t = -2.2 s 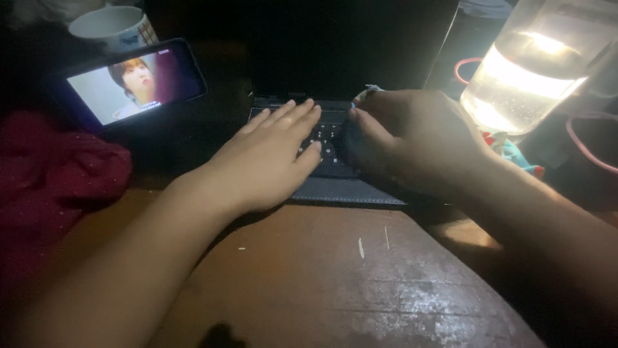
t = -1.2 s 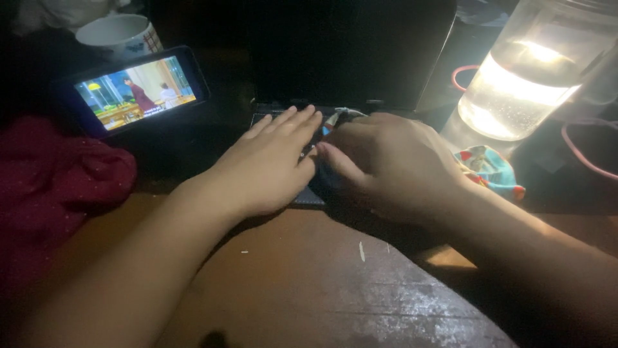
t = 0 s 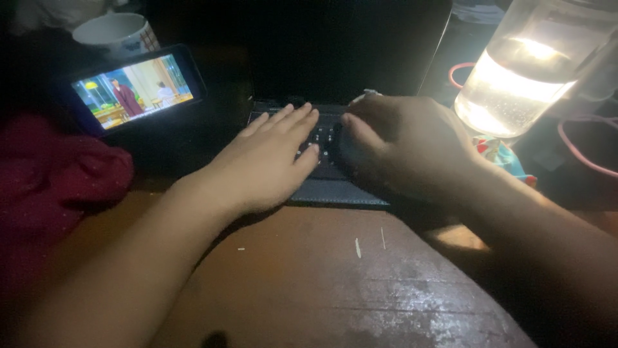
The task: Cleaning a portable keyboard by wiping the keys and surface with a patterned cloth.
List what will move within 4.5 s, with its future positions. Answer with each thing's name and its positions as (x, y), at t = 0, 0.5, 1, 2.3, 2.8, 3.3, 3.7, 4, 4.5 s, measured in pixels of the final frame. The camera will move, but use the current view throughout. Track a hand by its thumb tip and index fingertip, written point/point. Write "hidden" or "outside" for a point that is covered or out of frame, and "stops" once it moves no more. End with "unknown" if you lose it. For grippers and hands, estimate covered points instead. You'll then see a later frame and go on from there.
blue cartoon-patterned cloth: (417, 152) (410, 147) (395, 155) (394, 152) (396, 170) (393, 150) (394, 150) (391, 158) (394, 159)
right hand: (354, 126)/(357, 118) (345, 124)/(347, 119) (328, 138)/(330, 128) (309, 143)/(319, 106) (318, 164)/(324, 140) (322, 133)/(323, 116) (324, 140)/(325, 121) (321, 152)/(320, 130) (321, 149)/(326, 130)

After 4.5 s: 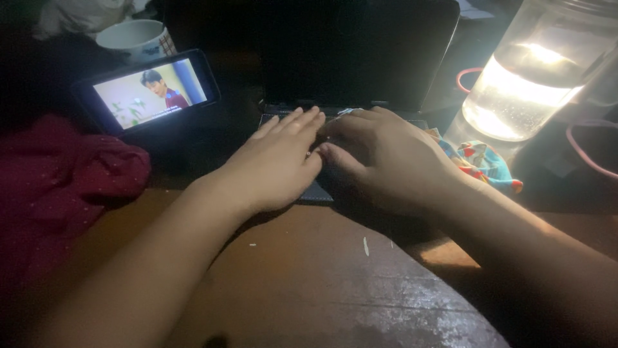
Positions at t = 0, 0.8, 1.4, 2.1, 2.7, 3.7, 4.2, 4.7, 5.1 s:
blue cartoon-patterned cloth: (398, 160) (399, 160) (408, 156) (410, 151) (392, 162) (400, 157) (396, 158) (394, 158) (403, 152)
left hand: (315, 152)/(316, 115) (315, 152)/(318, 115) (318, 151)/(317, 116) (318, 149)/(314, 113) (306, 160)/(317, 113) (297, 135)/(305, 128) (298, 135)/(306, 132) (310, 137)/(310, 125) (310, 147)/(309, 112)
right hand: (327, 150)/(332, 132) (330, 148)/(330, 126) (340, 138)/(347, 125) (341, 128)/(356, 112) (317, 160)/(323, 146) (337, 145)/(339, 130) (329, 151)/(334, 143) (326, 148)/(326, 132) (334, 137)/(345, 134)

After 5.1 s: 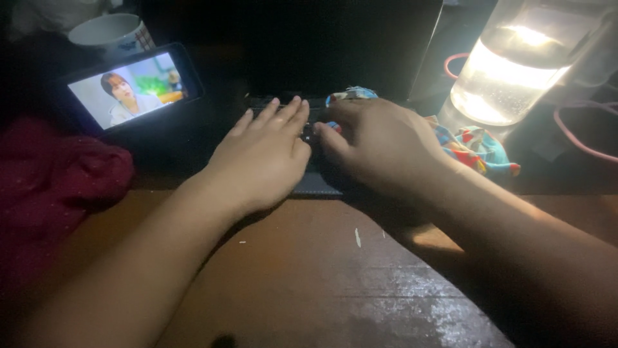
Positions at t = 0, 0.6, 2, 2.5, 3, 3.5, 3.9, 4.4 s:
blue cartoon-patterned cloth: (394, 143) (391, 159) (383, 140) (386, 143) (385, 142) (385, 143) (383, 146) (389, 144)
right hand: (323, 131)/(335, 126) (314, 157)/(312, 119) (318, 141)/(313, 99) (321, 140)/(315, 105) (321, 143)/(315, 107) (322, 141)/(314, 111) (322, 144)/(322, 119) (325, 133)/(329, 97)

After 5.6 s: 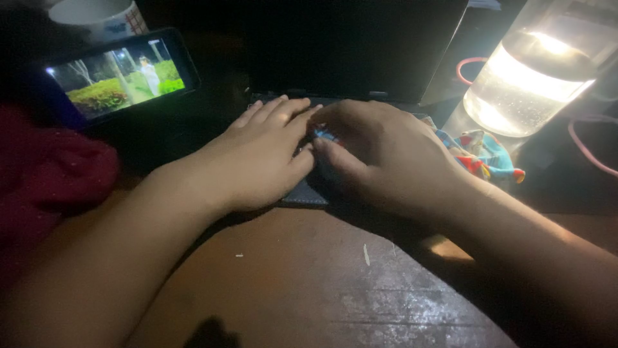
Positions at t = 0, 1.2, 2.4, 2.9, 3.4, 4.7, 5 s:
blue cartoon-patterned cloth: (394, 158) (412, 153) (392, 159) (410, 153) (418, 150) (401, 150) (405, 152)
right hand: (324, 147)/(321, 117) (341, 129)/(345, 102) (316, 153)/(316, 133) (343, 135)/(345, 116) (350, 126)/(352, 113) (327, 139)/(315, 109) (328, 145)/(332, 63)

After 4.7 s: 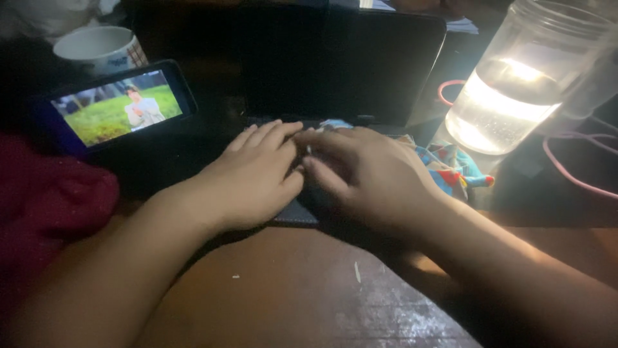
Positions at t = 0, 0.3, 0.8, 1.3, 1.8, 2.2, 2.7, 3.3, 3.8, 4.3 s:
blue cartoon-patterned cloth: (379, 171) (382, 174) (403, 187) (392, 186) (378, 194) (396, 183) (395, 170) (391, 172) (395, 172) (399, 171)
right hand: (311, 164)/(301, 137) (313, 169)/(314, 96) (324, 157)/(352, 90) (313, 169)/(327, 115) (297, 181)/(301, 141) (323, 179)/(320, 140) (326, 164)/(331, 135) (324, 165)/(332, 147) (330, 166)/(335, 145) (334, 159)/(341, 136)

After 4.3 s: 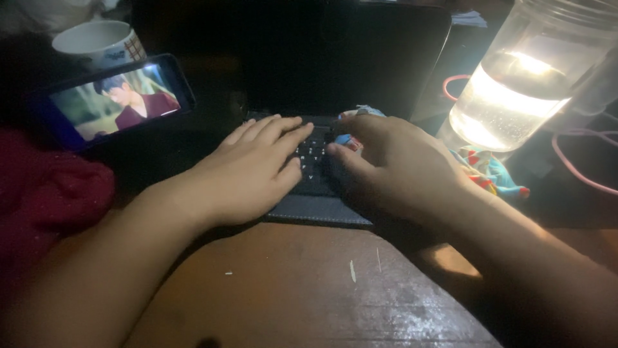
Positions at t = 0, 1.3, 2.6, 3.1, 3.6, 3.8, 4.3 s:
blue cartoon-patterned cloth: (404, 164) (384, 173) (358, 194) (358, 194) (403, 170) (368, 186) (361, 192)
right hand: (336, 151)/(344, 128) (322, 176)/(319, 141) (355, 148)/(365, 155) (322, 164)/(323, 116) (341, 157)/(362, 140) (297, 204)/(299, 163) (362, 139)/(373, 124)

